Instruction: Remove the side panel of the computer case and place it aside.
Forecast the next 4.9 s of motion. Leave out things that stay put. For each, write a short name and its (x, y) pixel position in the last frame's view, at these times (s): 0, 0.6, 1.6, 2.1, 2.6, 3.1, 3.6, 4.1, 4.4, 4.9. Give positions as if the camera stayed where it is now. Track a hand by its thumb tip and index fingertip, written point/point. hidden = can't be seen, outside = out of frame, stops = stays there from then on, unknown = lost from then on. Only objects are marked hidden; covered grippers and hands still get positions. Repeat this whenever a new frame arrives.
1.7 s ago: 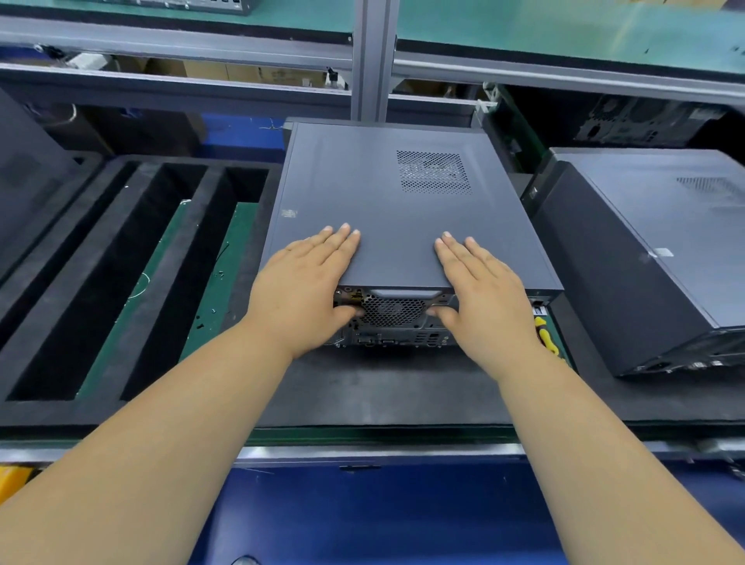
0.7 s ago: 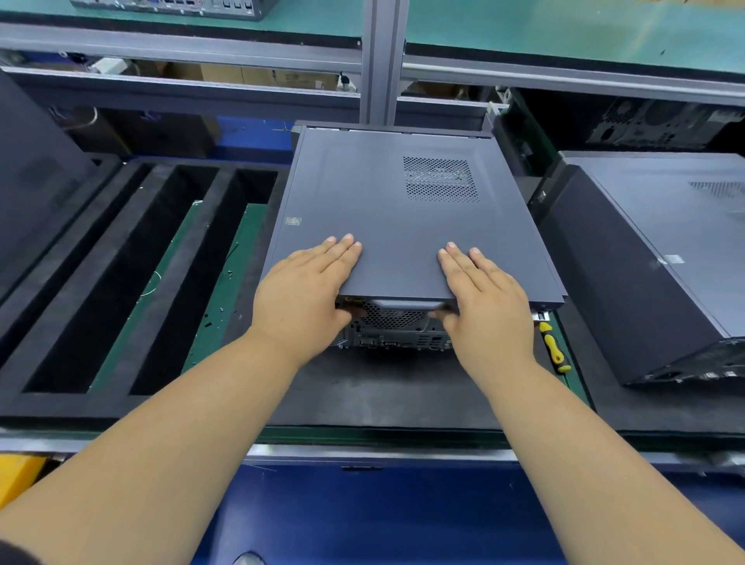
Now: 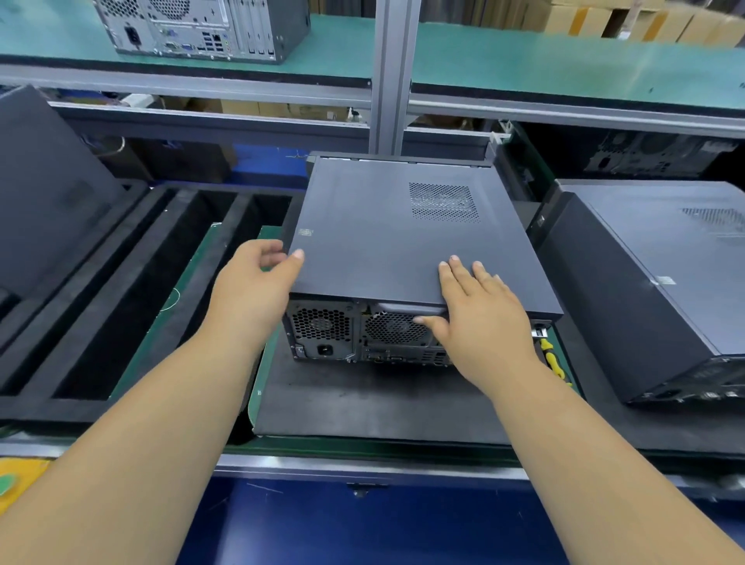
dark grey vented side panel: (413, 231) (432, 221) (252, 167) (177, 199) (144, 206) (180, 228) (166, 240) (167, 239) (166, 227) (125, 212)
left hand: (297, 250)/(285, 240) (299, 237)/(309, 223) outside outside outside outside outside outside outside (174, 183)/(137, 195)
right hand: (419, 310)/(446, 260) (479, 288)/(476, 280) (243, 222)/(229, 221) (57, 278)/(101, 254) (8, 290)/(41, 255) (39, 271)/(70, 236) (119, 279)/(139, 261) (120, 280)/(135, 262) (122, 273)/(132, 255) (213, 244)/(209, 231)

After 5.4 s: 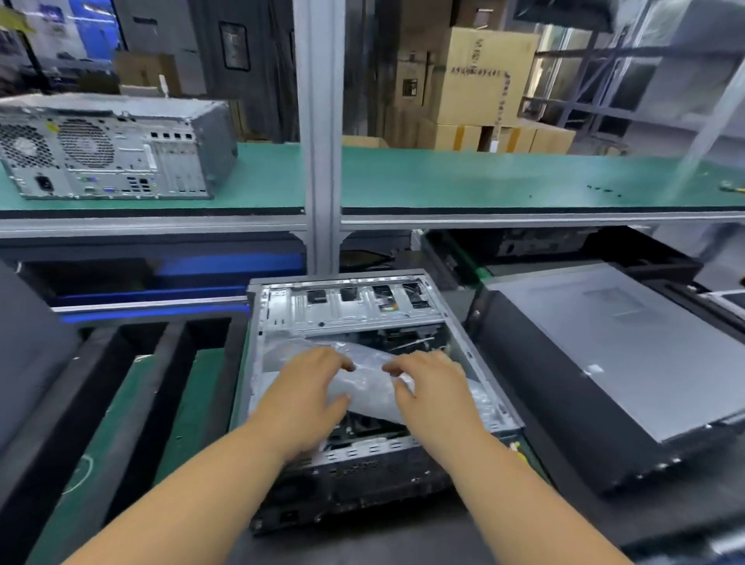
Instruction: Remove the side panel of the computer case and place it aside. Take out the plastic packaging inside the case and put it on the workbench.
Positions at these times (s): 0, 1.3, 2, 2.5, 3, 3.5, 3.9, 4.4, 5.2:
long translucent plastic packaging: (370, 379) (374, 366) (393, 351) (398, 353) (449, 336) (354, 307) (44, 388) outside hidden
left hand: (350, 393)/(354, 366) (442, 395)/(439, 359) (426, 360)/(422, 329) (378, 356)/(368, 341) (377, 347)/(400, 387) (339, 332)/(349, 325) (94, 377)/(134, 349) outside unknown
right hand: (394, 378)/(381, 366) (459, 360)/(450, 345) (442, 378)/(465, 317) (449, 377)/(467, 328) (512, 355)/(546, 295) (464, 359)/(494, 309) (228, 442)/(244, 404) outside unknown

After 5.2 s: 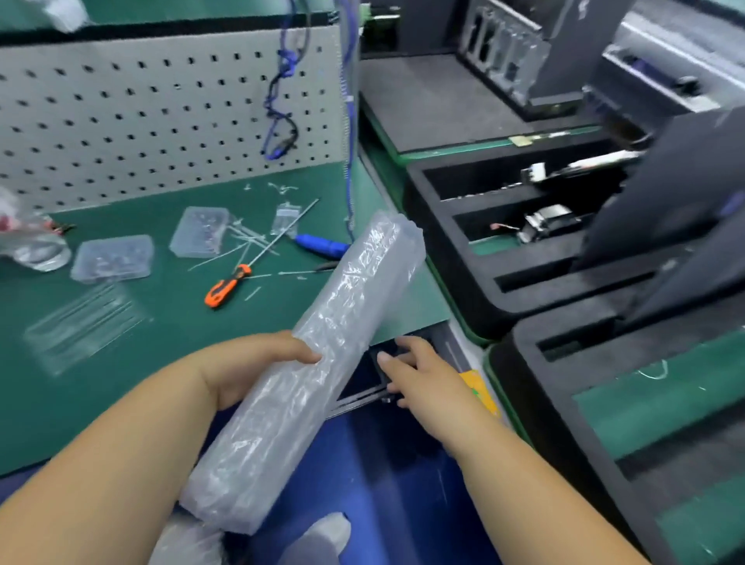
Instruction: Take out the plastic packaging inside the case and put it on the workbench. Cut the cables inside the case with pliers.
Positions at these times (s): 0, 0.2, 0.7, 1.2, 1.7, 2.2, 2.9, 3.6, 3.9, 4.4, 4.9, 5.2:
long translucent plastic packaging: (314, 367) (260, 364) (190, 266) (184, 275) stops
left hand: (315, 364)/(328, 351) (243, 370)/(264, 351) (181, 261)/(180, 267) (277, 240)/(286, 231) (697, 420)/(740, 424) outside outside outside outside outside outside outside
right hand: (381, 352)/(389, 332) (317, 334)/(330, 316) (249, 291)/(260, 284) (302, 267)/(296, 261) outside unknown

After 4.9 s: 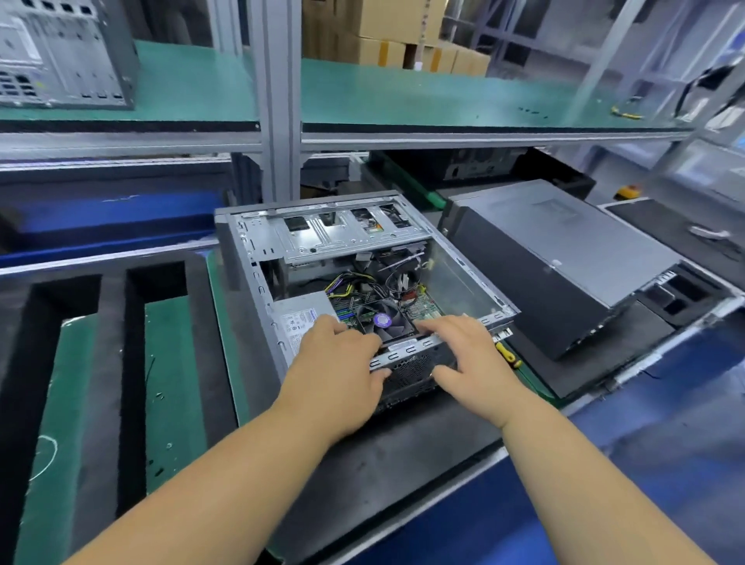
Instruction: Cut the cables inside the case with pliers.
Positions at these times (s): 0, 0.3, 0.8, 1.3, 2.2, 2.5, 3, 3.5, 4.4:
grey-handled cutting pliers: outside outside outside outside outside outside outside outside (215, 359)
left hand: (394, 369)/(378, 350) (392, 367)/(375, 355) (385, 378)/(376, 361) (273, 338)/(276, 340) outside outside outside unknown
right hand: (439, 369)/(419, 327) (441, 352)/(416, 326) (429, 293)/(416, 292) (305, 294)/(291, 296) outside unknown

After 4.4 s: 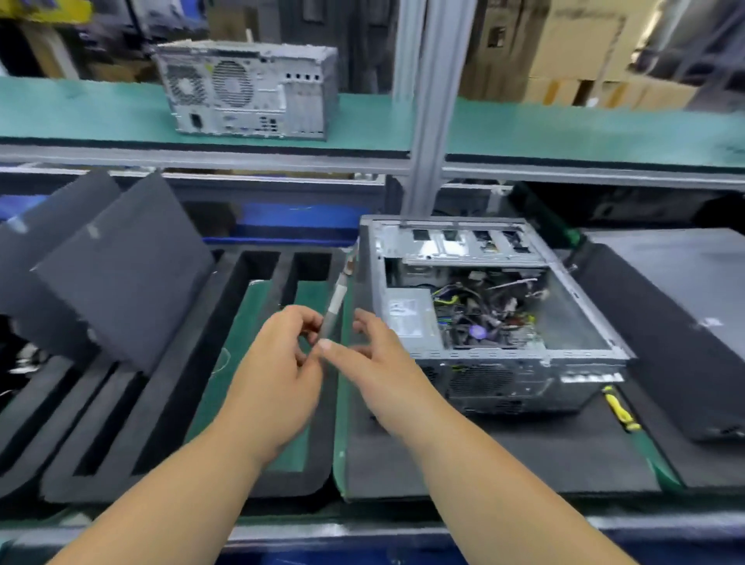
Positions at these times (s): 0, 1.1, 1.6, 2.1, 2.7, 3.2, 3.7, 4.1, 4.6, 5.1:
grey-handled cutting pliers: (335, 303) (589, 254) (553, 284) (547, 298) (546, 302) (541, 295) (555, 284) (556, 269) (563, 261) (482, 223)
white cable tie: (512, 283) hidden hidden (526, 280) (528, 276) (527, 277) (524, 278) (522, 271) (378, 230) (353, 277)
left hand: (318, 349)/(327, 332) (569, 290)/(582, 279) (517, 279)/(518, 277) (521, 277)/(517, 280) (519, 271)/(518, 278) (519, 273)/(518, 279) (517, 275)/(514, 281) (518, 271)/(510, 277) (370, 240)/(373, 248) (302, 294)/(295, 296)
right hand: (319, 344)/(345, 302) (556, 272)/(546, 256) (555, 280)/(531, 295) (551, 284)/(543, 323) (547, 285)/(543, 324) (546, 290)/(530, 320) (553, 288)/(537, 311) (555, 279)/(544, 300) (555, 266)/(535, 283) (487, 230)/(466, 240)

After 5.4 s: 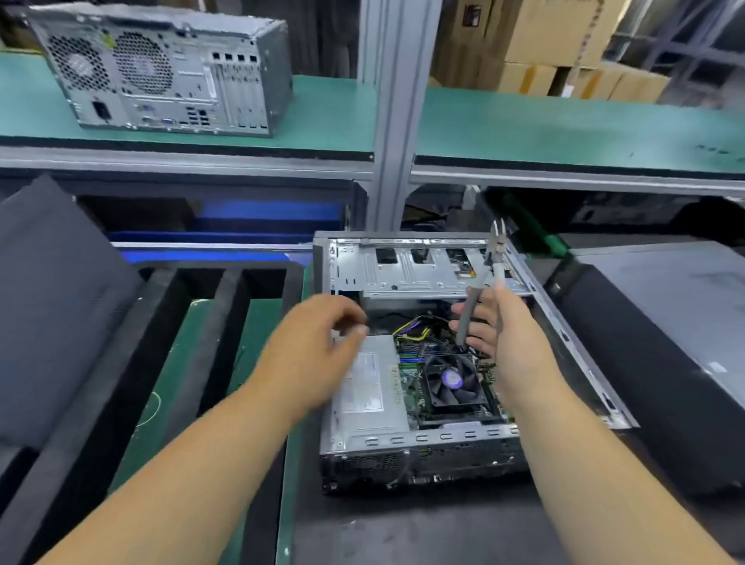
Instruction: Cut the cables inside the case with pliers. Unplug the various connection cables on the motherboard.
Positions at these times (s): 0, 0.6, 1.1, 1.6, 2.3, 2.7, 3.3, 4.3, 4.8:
desktop computer case: (454, 355) (445, 358) (444, 356) (418, 353) stops
grey-handled cutting pliers: (489, 276) (504, 321) (496, 328) (531, 339) outside outside outside hidden hidden
white cable tie: (266, 354) (233, 411) stops
yellow-handled screwdriver: hidden (616, 464) (616, 464) (616, 464) (616, 464) (616, 464) (616, 464) (616, 464) (610, 448)
left hand: (364, 328)/(367, 320) (450, 460)/(444, 420) (453, 460)/(450, 420) (471, 438)/(458, 371) outside outside outside (389, 506)/(396, 499) (565, 448)/(577, 444)
right hand: (494, 285)/(460, 296) (509, 328)/(481, 339) (501, 334)/(472, 341) (547, 347)/(485, 362) outside outside outside (434, 496)/(446, 461) (656, 439)/(647, 432)

